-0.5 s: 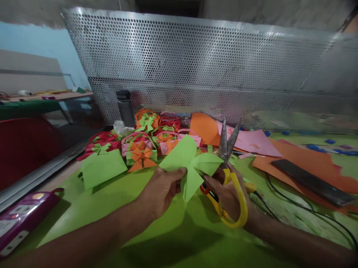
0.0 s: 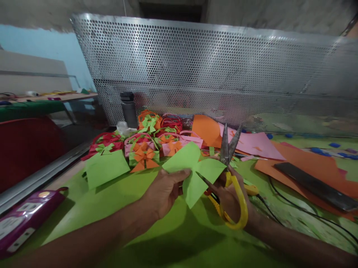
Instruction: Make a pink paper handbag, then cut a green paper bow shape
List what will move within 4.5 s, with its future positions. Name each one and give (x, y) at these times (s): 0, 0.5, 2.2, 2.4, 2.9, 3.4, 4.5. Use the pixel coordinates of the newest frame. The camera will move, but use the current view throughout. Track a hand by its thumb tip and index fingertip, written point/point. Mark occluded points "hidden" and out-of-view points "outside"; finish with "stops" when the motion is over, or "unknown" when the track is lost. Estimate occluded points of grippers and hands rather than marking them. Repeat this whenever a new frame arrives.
green paper bow shape: (193, 170) (196, 173) (157, 140) (164, 154) (159, 194) (165, 209) (168, 212)
yellow-handled scissors: hidden (227, 172) (212, 188) (211, 188) (210, 195) (212, 197) (215, 199)
left hand: (192, 170)/(191, 166) (194, 172)/(190, 167) (164, 146)/(164, 148) (164, 154)/(172, 154) (153, 187)/(163, 176) (147, 193)/(157, 195) (157, 195)/(159, 205)

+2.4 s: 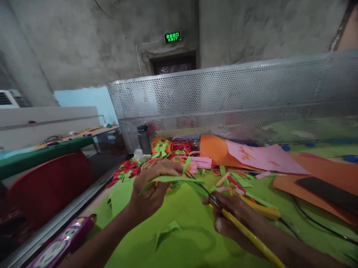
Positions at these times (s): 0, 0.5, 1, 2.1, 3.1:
green paper bow shape: (173, 179) (172, 214) (178, 229) (181, 231) (182, 245)
yellow-handled scissors: (220, 208) (222, 218) (225, 220) (228, 222) (230, 228)
left hand: (173, 178)/(179, 178) (167, 208)/(174, 198) (162, 214)/(171, 216) (171, 216)/(172, 225) (170, 229)/(169, 243)
right hand: (214, 222)/(212, 216) (215, 244)/(214, 224) (217, 244)/(207, 220) (221, 242)/(209, 218) (225, 258)/(213, 230)

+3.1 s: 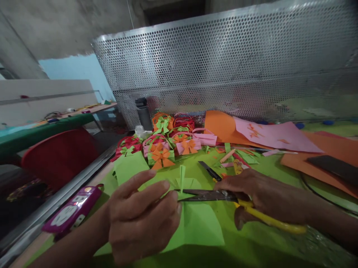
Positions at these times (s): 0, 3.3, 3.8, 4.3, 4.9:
green paper bow shape: (187, 216) hidden hidden hidden (202, 196)
yellow-handled scissors: (236, 201) (236, 204) (235, 203) (244, 180) (247, 160)
right hand: (230, 227)/(217, 202) (230, 233)/(226, 208) (231, 233)/(231, 211) (225, 197)/(228, 187) (227, 172)/(223, 152)

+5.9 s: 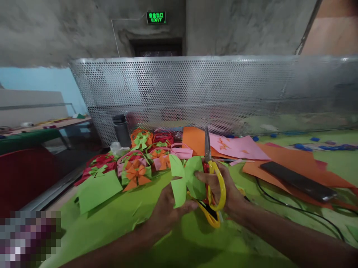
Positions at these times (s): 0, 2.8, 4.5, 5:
green paper bow shape: (186, 179) (147, 186) (149, 188) (150, 191)
yellow-handled scissors: (210, 167) (216, 209) (209, 212) (209, 210)
left hand: (199, 203)/(192, 187) (152, 186)/(149, 186) (154, 189)/(155, 187) (153, 189)/(157, 181)
right hand: (198, 172)/(199, 165) (211, 234)/(217, 223) (204, 236)/(216, 223) (203, 234)/(211, 225)

